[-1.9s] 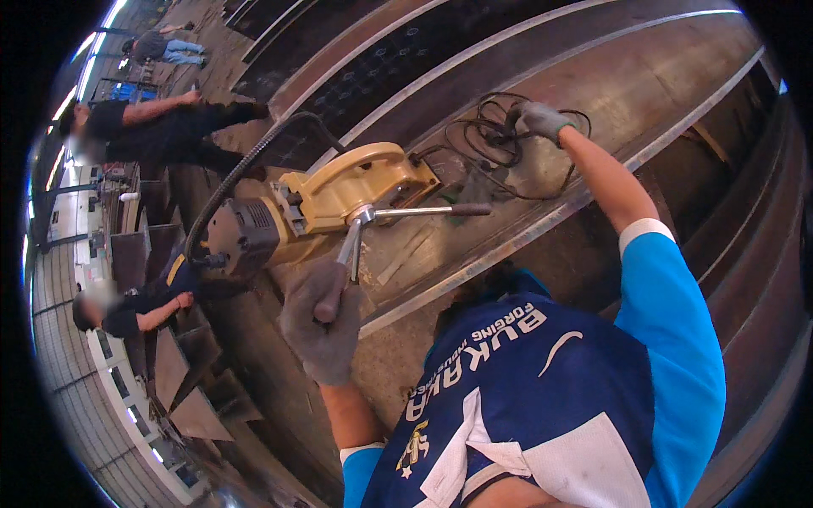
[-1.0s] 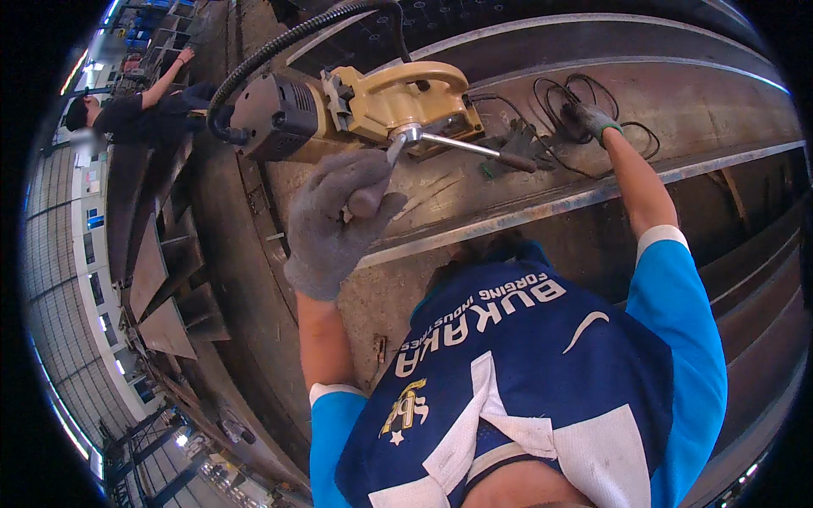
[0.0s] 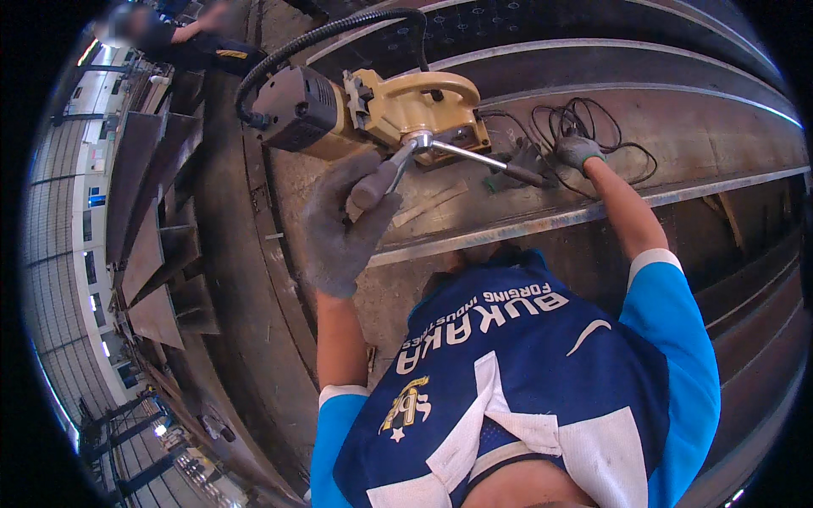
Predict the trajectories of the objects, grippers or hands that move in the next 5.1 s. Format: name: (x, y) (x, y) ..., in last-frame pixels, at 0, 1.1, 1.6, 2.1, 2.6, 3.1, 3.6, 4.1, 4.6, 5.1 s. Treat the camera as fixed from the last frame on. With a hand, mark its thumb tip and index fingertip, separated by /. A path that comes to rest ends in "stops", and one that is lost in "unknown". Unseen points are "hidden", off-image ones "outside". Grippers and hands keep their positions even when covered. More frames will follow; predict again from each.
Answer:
black power cord with plug: (578, 133) (748, 101) (686, 478) (541, 441) (464, 405) (407, 395) (354, 337) (332, 370) (330, 394) (323, 377)
left hand: (395, 202)/(369, 162) (432, 226)/(435, 200) (483, 286)/(502, 275) (531, 386)/(536, 381) (465, 349)/(471, 347) (349, 391)/(385, 387) (394, 444)/(421, 449) (390, 381)/(423, 365) (325, 394)/(348, 389) (306, 370)/(319, 360)

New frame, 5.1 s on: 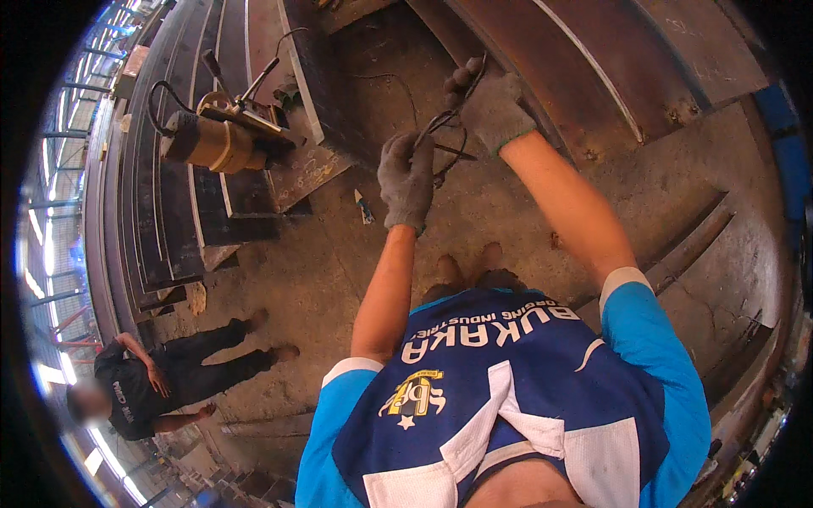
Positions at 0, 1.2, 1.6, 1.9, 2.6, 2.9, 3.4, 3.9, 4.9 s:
black power cord with plug: (445, 127) (345, 173) (357, 180) (341, 172) (334, 229) (339, 246) (341, 221) (329, 237) (343, 254)
left hand: (430, 140)/(419, 136) (321, 181)/(331, 166) (341, 216)/(341, 190) (317, 231)/(305, 210) (317, 253)/(315, 239) (311, 262)/(300, 251) (308, 228)/(296, 221) (292, 277)/(292, 274) (322, 276)/(317, 265)
right hand: (492, 64)/(475, 71) (552, 194)/(548, 181) (489, 112)/(454, 92) (458, 104)/(435, 111) (344, 193)/(327, 193) (377, 185)/(374, 198) (406, 214)/(407, 211) (394, 154)/(381, 135) (394, 223)/(392, 242)

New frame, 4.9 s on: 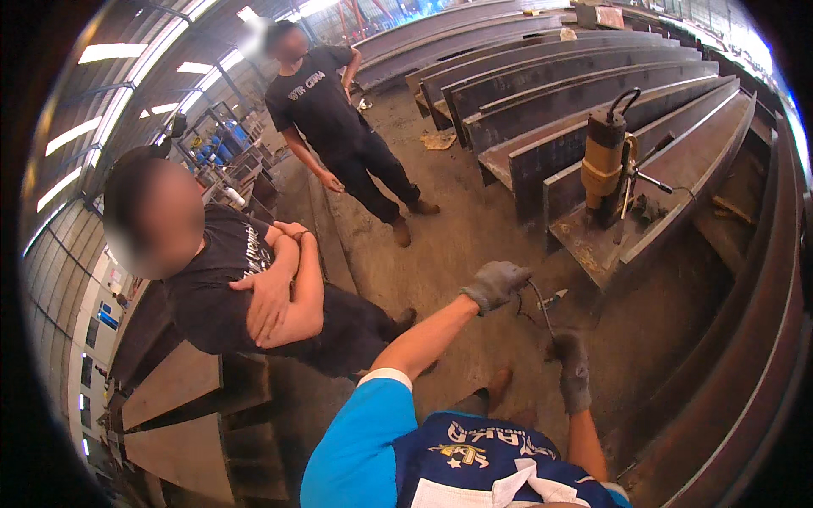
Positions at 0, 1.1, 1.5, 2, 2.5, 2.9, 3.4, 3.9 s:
black power cord with plug: (540, 302) (527, 388) (520, 390) (532, 442) (551, 461) (545, 452) (547, 456) (549, 488)
extension socket on a wooden block: (530, 496) (530, 496) (530, 496) (530, 496) (530, 496) (530, 496) (518, 493) outside
left hand: (518, 285)/(526, 279) (520, 386)/(528, 379) (508, 387)/(517, 382) (517, 444)/(524, 438) (516, 476)/(521, 469) (513, 455)/(521, 449) (517, 468)/(532, 459) outside
right hand: (572, 344)/(553, 343) (529, 394)/(523, 398) (544, 414)/(537, 411) (543, 456)/(544, 445) (468, 503)/(472, 500) (522, 493)/(524, 492) (518, 488)/(520, 487) outside

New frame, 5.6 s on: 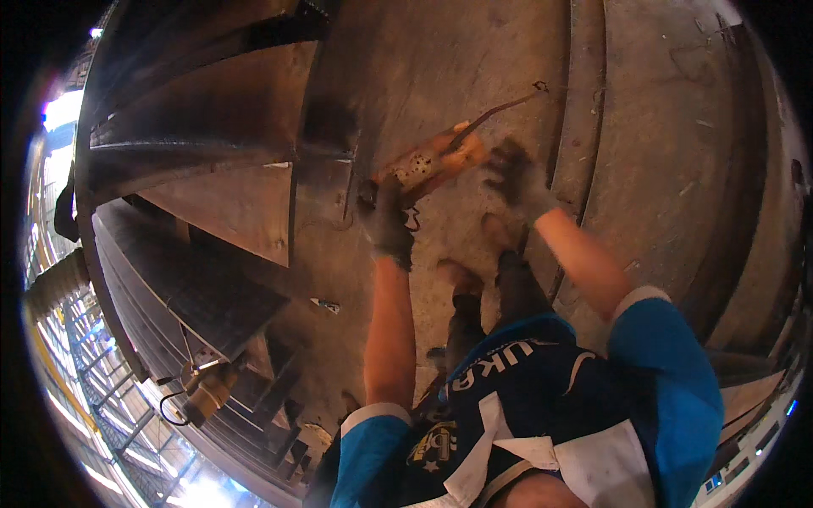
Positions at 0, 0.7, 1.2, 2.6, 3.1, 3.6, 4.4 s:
black power cord with plug: (412, 220) (369, 230) (355, 230) (450, 195) (359, 224) (356, 231) hidden
extension socket on a wooden block: (429, 165) (464, 163) (468, 160) (478, 160) (479, 158) (485, 157) (477, 167)
left hand: (393, 181)/(383, 179) (429, 196)/(430, 199) (434, 204)/(402, 185) (448, 203)/(437, 186) (447, 202)/(445, 188) (458, 199)/(454, 188) (447, 206)/(424, 186)
right hand: (481, 163)/(476, 138) (452, 168)/(460, 135) (466, 163)/(478, 137) (475, 158)/(480, 140) (477, 163)/(489, 141) (480, 154)/(484, 133) (469, 174)/(466, 159)

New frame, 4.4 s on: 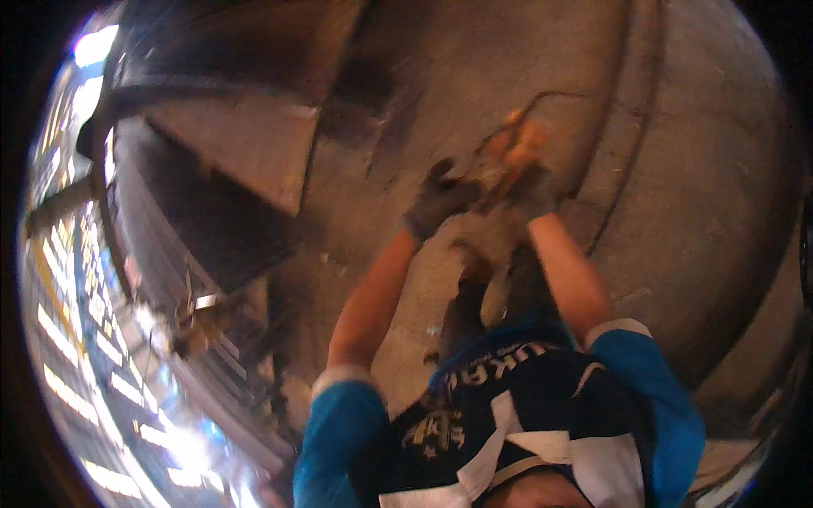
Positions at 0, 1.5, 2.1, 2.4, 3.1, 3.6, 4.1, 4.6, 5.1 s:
yellow magnetic drill: (203, 326) (203, 326) (203, 326) (203, 326) (203, 326) (203, 326) (201, 316) (219, 310) (228, 323)
black power cord with plug: hidden (325, 245) (270, 222) (255, 224) (170, 238) stops
extension socket on a wooden block: (508, 159) (265, 235) (264, 182) (301, 190) (294, 184) (294, 184) (294, 184) (294, 184) hidden
left hand: (471, 190)/(452, 167) (273, 243)/(257, 237) (269, 190)/(268, 169) (301, 187)/(302, 171) (348, 211)/(339, 209) (327, 341)/(332, 344) (231, 295)/(235, 289) (192, 303)/(204, 305) (173, 352)/(186, 371)
right hand: (499, 164)/(499, 148) (522, 216)/(518, 212) (295, 178)/(271, 166) (283, 186)/(267, 169) (298, 167)/(289, 146) (193, 268)/(186, 262) (163, 297)/(160, 294) (160, 267)/(163, 267) (196, 250)/(200, 254)

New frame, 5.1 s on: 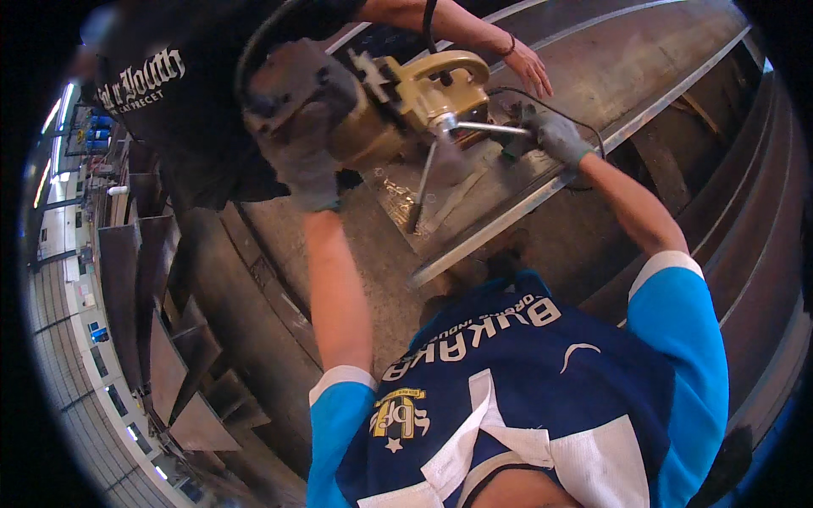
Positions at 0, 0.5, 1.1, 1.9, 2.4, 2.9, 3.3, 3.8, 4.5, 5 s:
yellow magnetic drill: (375, 108) (357, 121) (363, 108) (378, 104) (373, 89) (414, 33) (417, 18) (393, 38) (418, 23) (434, 20)
left hand: (294, 107)/(251, 94) (314, 133)/(258, 123) (340, 128)/(285, 105) (349, 141)/(306, 119) (343, 106)/(307, 80) (404, 20)/(340, 8) (388, 4)/outside (384, 22)/(353, 9) (380, 88)/(354, 97) (437, 126)/(428, 111)
right hand: (532, 133)/(522, 124) (518, 121)/(511, 117) (516, 136)/(516, 135) (516, 129)/(513, 127) (511, 126)/(509, 128) (502, 40)/(501, 37) (504, 56)/(508, 61) (497, 55)/(495, 56) (501, 42)/(502, 45) (502, 48)/(507, 49)

